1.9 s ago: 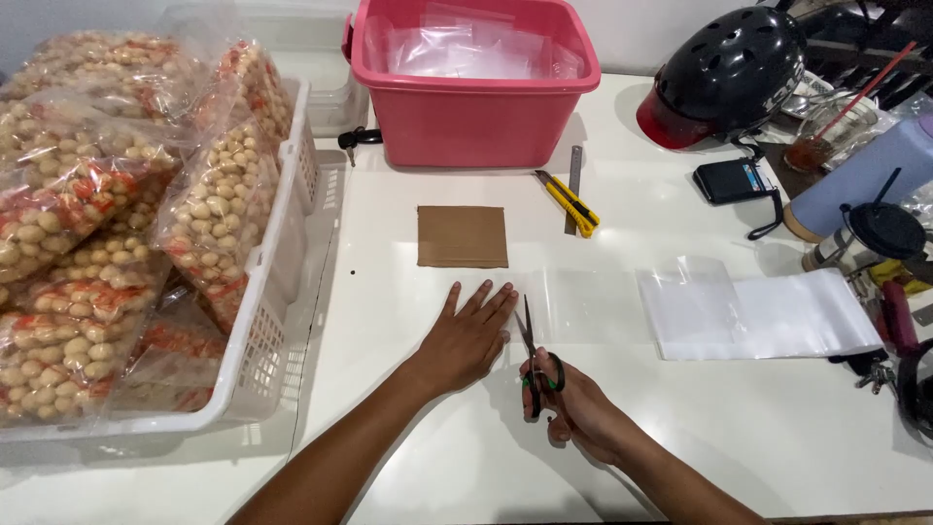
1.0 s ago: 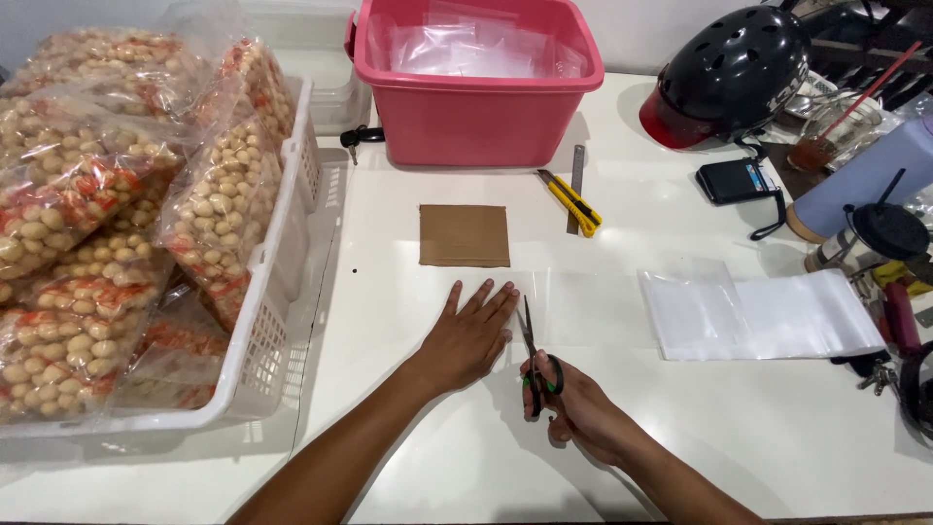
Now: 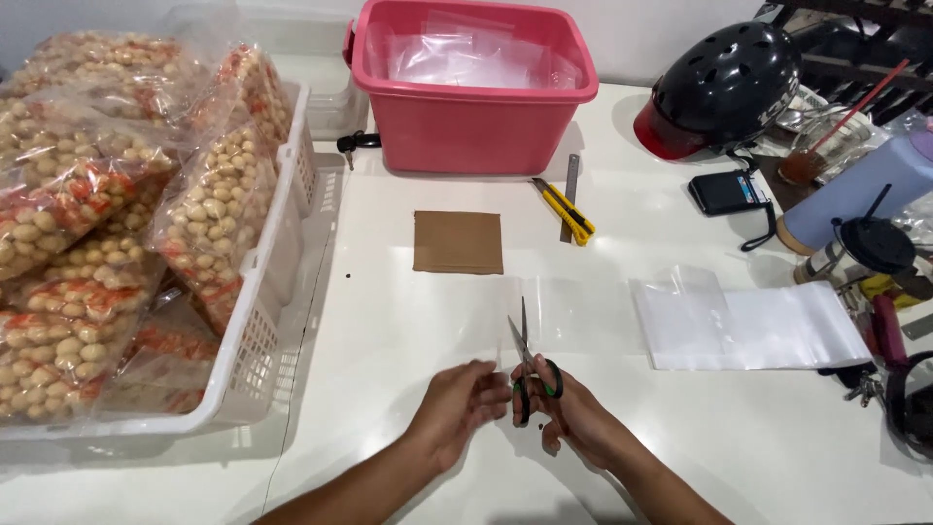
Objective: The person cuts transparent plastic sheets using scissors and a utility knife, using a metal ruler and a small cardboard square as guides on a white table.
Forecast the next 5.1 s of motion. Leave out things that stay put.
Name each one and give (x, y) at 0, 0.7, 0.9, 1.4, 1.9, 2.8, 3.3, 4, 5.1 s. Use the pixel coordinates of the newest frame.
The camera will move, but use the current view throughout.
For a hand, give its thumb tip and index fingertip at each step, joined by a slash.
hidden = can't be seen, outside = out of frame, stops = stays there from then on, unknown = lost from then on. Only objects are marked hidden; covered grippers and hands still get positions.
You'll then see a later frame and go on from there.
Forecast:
green-handled scissors: (528, 369) (522, 370) (525, 371) (598, 381) (573, 305) (545, 396) (530, 380) (526, 367) (532, 364)
left hand: (492, 365)/(497, 377) (499, 325)/(494, 329) (500, 330)/(491, 332) (474, 335)/(479, 333) (510, 350)/(515, 368) (508, 349)/(505, 352) (506, 341)/(506, 345) (502, 334)/(503, 341) (515, 353)/(508, 335)
right hand: (537, 354)/(511, 382) (527, 362)/(508, 394) (528, 363)/(511, 397) (619, 403)/(589, 386) (567, 308)/(558, 314) (551, 392)/(530, 421) (536, 376)/(513, 402) (530, 359)/(510, 387) (539, 350)/(520, 382)

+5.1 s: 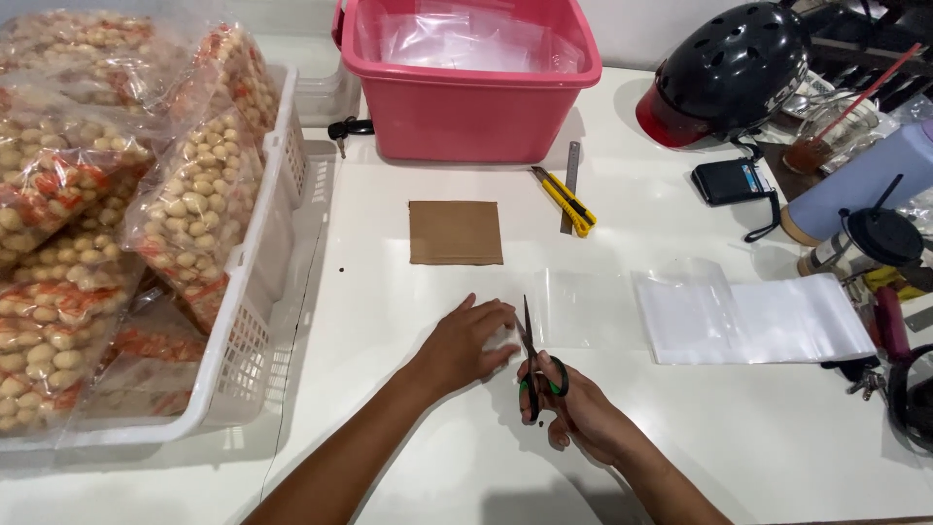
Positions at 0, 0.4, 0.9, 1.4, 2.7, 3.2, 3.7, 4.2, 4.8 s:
left hand: (515, 350)/(508, 331) (478, 342)/(506, 339) (488, 340)/(512, 334) stops

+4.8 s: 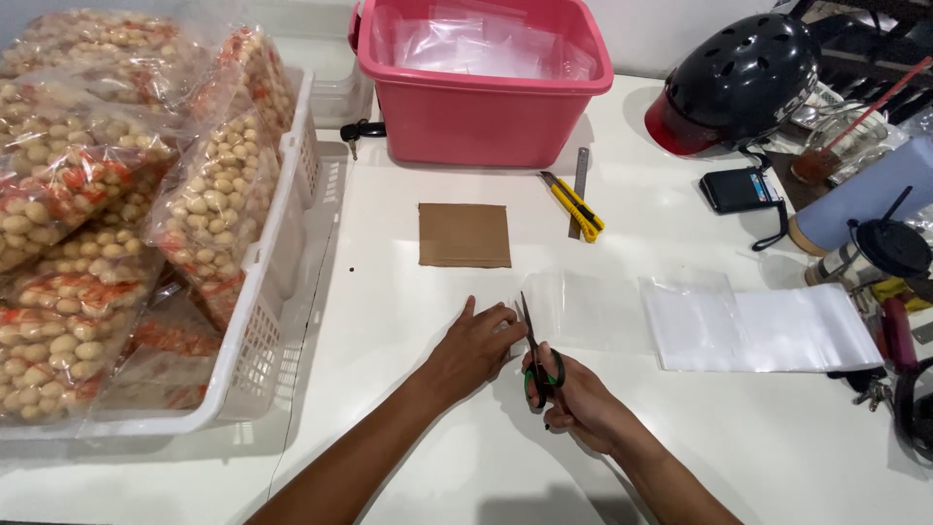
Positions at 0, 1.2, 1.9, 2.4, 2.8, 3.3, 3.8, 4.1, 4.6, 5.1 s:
green-handled scissors: (535, 354) (533, 337) (534, 339) (534, 334) (536, 335) (532, 331) (531, 331) (529, 326) (527, 325) (525, 310)
transparent plastic sheet: (532, 309) (532, 306) (532, 303) (532, 298) (534, 293) stops
left hand: (495, 336)/(515, 338) (504, 334)/(521, 307) (503, 331)/(517, 308) (514, 325)/(493, 313) (529, 327)/(493, 301) (530, 318)/(484, 288) (525, 326)/(469, 271) (525, 324)/(471, 269) (514, 325)/(469, 270) (506, 336)/(470, 270)
right hand: (543, 339)/(525, 372) (540, 321)/(522, 354) (542, 323)/(524, 356) (544, 313)/(520, 347) (543, 313)/(519, 348) (536, 311)/(514, 346) (532, 309)/(513, 347) (532, 304)/(510, 340) (531, 305)/(508, 343) (526, 285)/(516, 329)

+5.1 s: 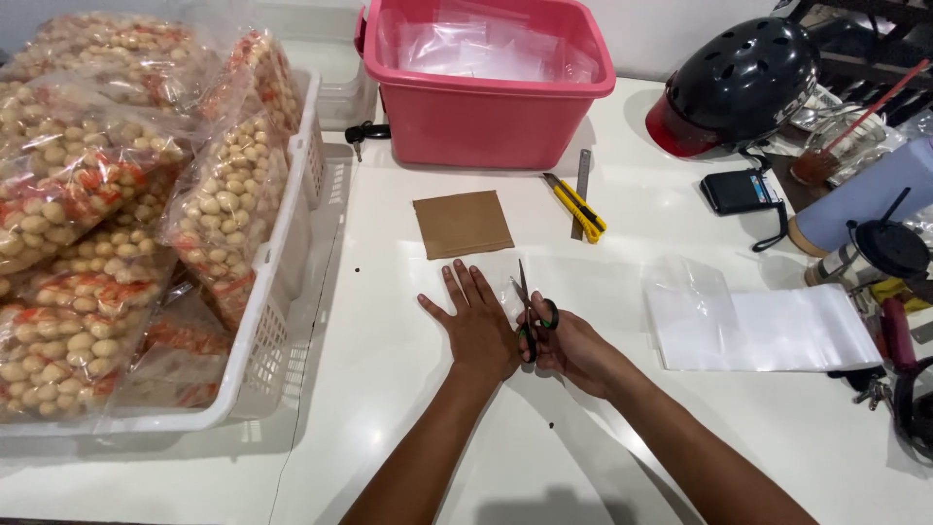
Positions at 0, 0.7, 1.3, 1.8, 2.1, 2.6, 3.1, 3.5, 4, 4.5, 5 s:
green-handled scissors: (529, 311) (526, 295) (525, 291) (524, 284) (522, 280) (548, 249) (565, 266) (574, 261) (571, 260) (560, 261) (630, 284)
transparent plastic sheet: (536, 289) (535, 288) (534, 286) (535, 284) (534, 285) (527, 290) (521, 288) (517, 288) (510, 292) (516, 300) (525, 305)
left hand: (510, 336)/(474, 271) (518, 334)/(473, 271) (509, 329)/(473, 269) (523, 334)/(472, 273) (517, 332)/(472, 272) (530, 321)/(469, 274) (475, 300)/(440, 272) (460, 280)/(430, 256) (482, 305)/(472, 276) (510, 297)/(521, 276) (481, 313)/(484, 289)
right hand: (530, 285)/(520, 329) (525, 271)/(518, 309) (520, 270)/(514, 304) (520, 263)/(513, 296) (521, 258)/(511, 292) (537, 236)/(537, 254) (555, 255)/(552, 268) (567, 257)/(558, 266) (558, 264)/(551, 259) (556, 263)/(537, 263) (614, 300)/(622, 285)

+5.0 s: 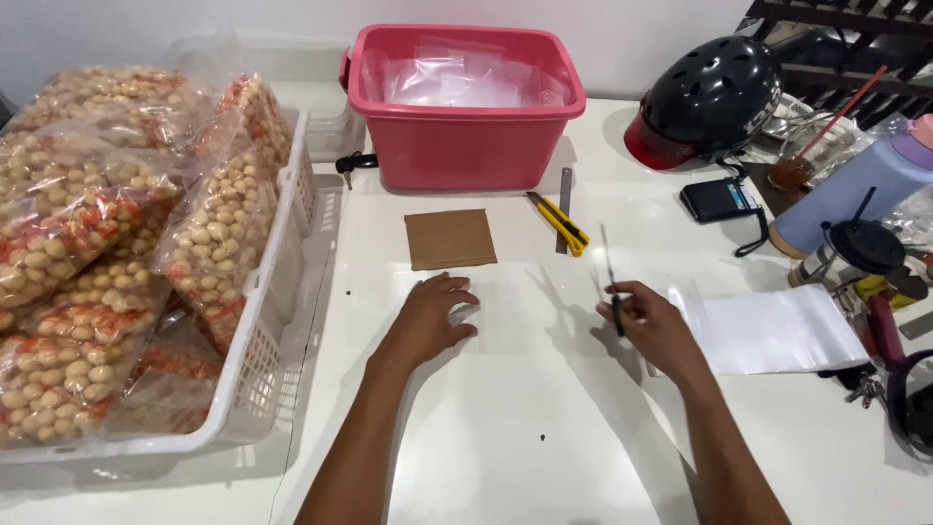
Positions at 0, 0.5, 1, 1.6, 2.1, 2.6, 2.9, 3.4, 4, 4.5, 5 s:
green-handled scissors: (612, 292) (788, 402) (737, 430) (689, 391) stops
yellow utility knife: (558, 222) (558, 222) (558, 222) (558, 222) (558, 222) (558, 222) (558, 222) (558, 222) (589, 198) (592, 207) (553, 234)
transparent plastic sheet: (513, 318) (521, 322) (523, 315) (499, 304) (494, 312) stops
left hand: (472, 329)/(474, 305) (474, 337)/(461, 311) (457, 336)/(457, 308) (452, 334)/(444, 303) (447, 334)/(429, 292) (435, 321)/(427, 295) stops
right hand: (598, 309)/(607, 294) (762, 426)/(807, 435) (764, 461)/(763, 453) (475, 296)/(464, 267) (460, 297)/(464, 265) (459, 300)/(465, 271) (462, 299)/(466, 271) (494, 280)/(493, 251) (584, 226)/(598, 206) (588, 214)/(600, 209) (563, 243)/(551, 230)

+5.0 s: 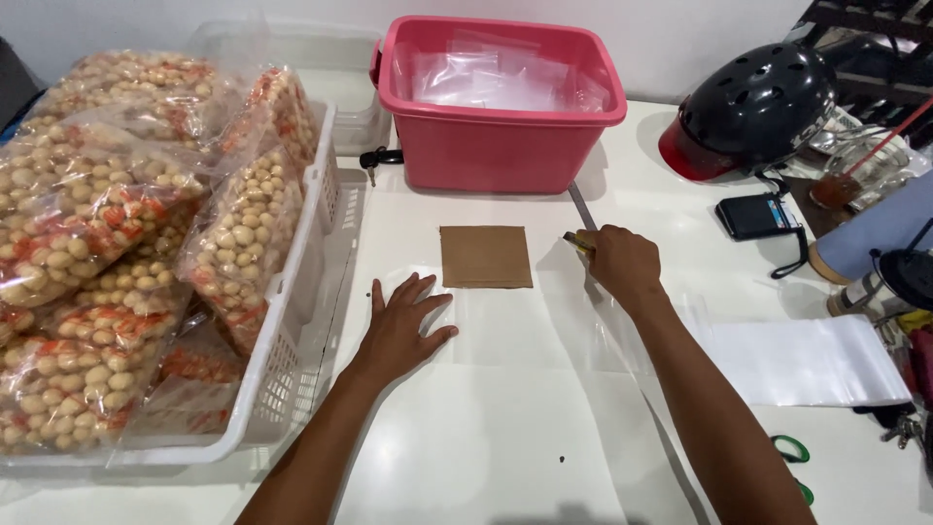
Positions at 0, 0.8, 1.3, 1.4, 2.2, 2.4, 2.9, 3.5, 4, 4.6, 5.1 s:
yellow utility knife: (583, 245) (601, 261) (607, 268) (597, 248) (611, 229) (616, 221) (618, 222) (628, 229) (560, 304) (559, 238) (531, 237)
metal ruler: (583, 210) (583, 210) (583, 210) (583, 210) (589, 224) (588, 223) (590, 223) (601, 223) (608, 228) stops
transparent plastic sheet: (522, 327) (522, 327) (522, 327) (522, 327) (522, 327) (522, 327) (519, 330) (526, 329) (520, 328) (520, 257) (499, 255)
left hand: (453, 329)/(451, 300) (453, 329)/(451, 300) (454, 329)/(450, 300) (453, 330)/(450, 300) (453, 330)/(451, 301) (453, 330)/(449, 301) (451, 323)/(447, 298) (445, 328)/(464, 307) (478, 337)/(465, 302) (477, 273)/(482, 247) (484, 302)/(494, 279)
right hand: (593, 256)/(580, 240) (617, 274)/(611, 260) (622, 278)/(616, 260) (610, 261)/(608, 248) (585, 256)/(617, 239) (592, 251)/(623, 239) (602, 261)/(628, 247) (620, 260)/(642, 244) (538, 341)/(554, 316) (551, 261)/(555, 253) (529, 257)/(522, 236)

